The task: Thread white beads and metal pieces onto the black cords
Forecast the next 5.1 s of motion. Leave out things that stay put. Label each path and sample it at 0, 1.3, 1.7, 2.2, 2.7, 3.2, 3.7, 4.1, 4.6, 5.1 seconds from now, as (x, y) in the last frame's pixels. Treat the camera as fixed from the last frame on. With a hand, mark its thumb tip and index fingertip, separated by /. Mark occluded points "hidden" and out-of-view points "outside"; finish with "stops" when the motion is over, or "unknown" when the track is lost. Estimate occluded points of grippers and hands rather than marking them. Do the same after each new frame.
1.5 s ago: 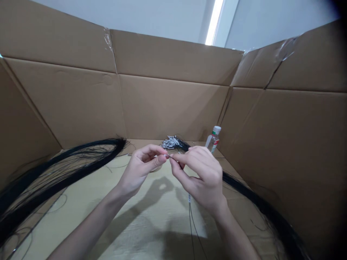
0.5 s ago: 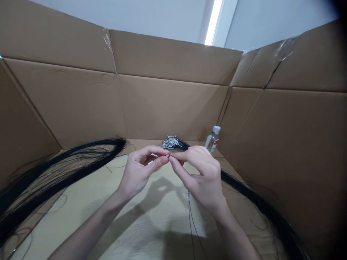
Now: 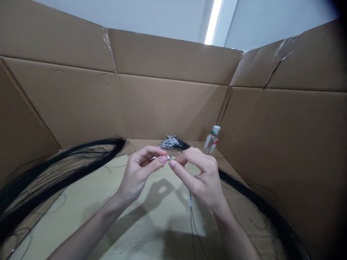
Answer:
black cord with threaded beads: (191, 200) (186, 205) (185, 205) (185, 205) (184, 206) (184, 206) (184, 206) (182, 204) (180, 197) (177, 199)
right hand: (171, 161)/(179, 174) (171, 163)/(177, 174) (171, 162)/(177, 172) (171, 161)/(176, 172) (171, 163)/(175, 173) (172, 162)/(176, 172) (171, 161)/(176, 172) (169, 161)/(175, 171) (166, 161)/(170, 165) (165, 159)/(166, 163)

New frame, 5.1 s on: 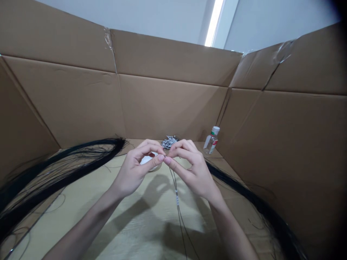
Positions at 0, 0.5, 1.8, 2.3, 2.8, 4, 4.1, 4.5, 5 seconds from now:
black cord with threaded beads: (177, 199) (176, 195) (181, 187) (188, 186) (198, 204) (201, 211) stops
left hand: (165, 155)/(164, 159) (161, 153)/(159, 159) (161, 157)/(158, 158) (162, 152)/(158, 155) (169, 152)/(168, 148) (171, 158)/(169, 158) stops
right hand: (165, 159)/(166, 163) (163, 164)/(167, 169) (171, 150)/(170, 152) (173, 151)/(172, 157) (177, 153)/(175, 157) (179, 163)/(177, 169) (179, 163)/(177, 169) (177, 163)/(176, 168) (176, 162)/(175, 167)

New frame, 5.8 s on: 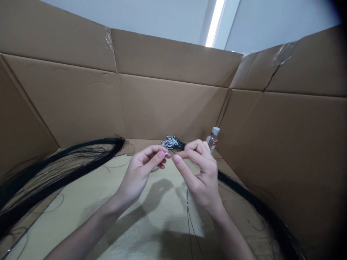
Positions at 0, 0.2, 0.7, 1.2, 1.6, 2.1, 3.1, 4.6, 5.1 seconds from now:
black cord with threaded beads: (188, 197) (186, 204) (188, 206) (188, 208) (188, 208) (190, 209) (190, 209) (189, 193) (187, 201)
small white bead: (166, 153) (168, 156) (169, 156) (170, 158) (170, 158) (171, 159) (170, 160) (185, 146) (180, 150)
left hand: (167, 152)/(168, 154) (169, 154)/(170, 156) (170, 154)/(171, 157) (170, 155)/(171, 158) (170, 155)/(171, 158) stops
right hand: (176, 156)/(174, 165) (176, 159)/(179, 172) (175, 159)/(179, 171) (176, 159)/(181, 173) (176, 160)/(181, 173) (177, 160)/(183, 174) (176, 160)/(180, 173) (184, 148)/(182, 152) (180, 153)/(175, 151)

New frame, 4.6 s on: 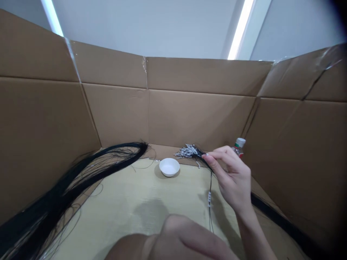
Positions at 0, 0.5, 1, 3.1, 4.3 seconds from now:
black cord with threaded beads: (210, 199) (208, 204) (208, 218) (210, 208) (219, 220)
small white bead: (207, 155) (202, 157) (197, 167) hidden hidden
right hand: (206, 156)/(204, 160) (202, 160)/(198, 158) (195, 170)/(190, 169) (200, 158)/(198, 163) (201, 171)/(200, 179)

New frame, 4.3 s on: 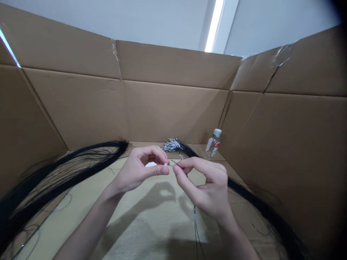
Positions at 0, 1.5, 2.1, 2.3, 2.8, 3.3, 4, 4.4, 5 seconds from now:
small white bead: (166, 165) (167, 163) (168, 163) (168, 163) (169, 162) (170, 163) (171, 163) (173, 158) (170, 156)
left hand: (170, 170)/(167, 165) (171, 166)/(168, 165) (169, 164)/(169, 163) (169, 165)/(169, 163) (169, 165)/(168, 165) (165, 164)/(169, 163) (170, 165)/(172, 164) (174, 158)/(175, 157) (170, 155)/(161, 150)
right hand: (178, 166)/(177, 174) (178, 168)/(178, 175) (180, 167)/(180, 175) (180, 166)/(181, 174) (179, 165)/(180, 175) (178, 167)/(180, 176) (177, 163)/(178, 172) (176, 160)/(177, 170) (180, 160)/(178, 164)

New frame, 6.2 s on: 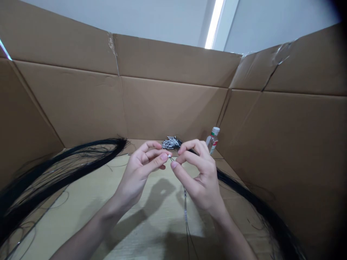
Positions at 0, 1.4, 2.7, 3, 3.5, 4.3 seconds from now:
black cord with threaded beads: (185, 214) (181, 210) (175, 206) (177, 209) (175, 208) (186, 210)
left hand: (171, 154)/(161, 149) (167, 155)/(159, 143) (157, 143)/(141, 141) (158, 139)/(150, 132) unknown
right hand: (177, 161)/(177, 170) (169, 160)/(172, 166) (165, 151)/(162, 153) (170, 147)/(168, 148) (168, 155)/(168, 157) (179, 148)/(174, 146)

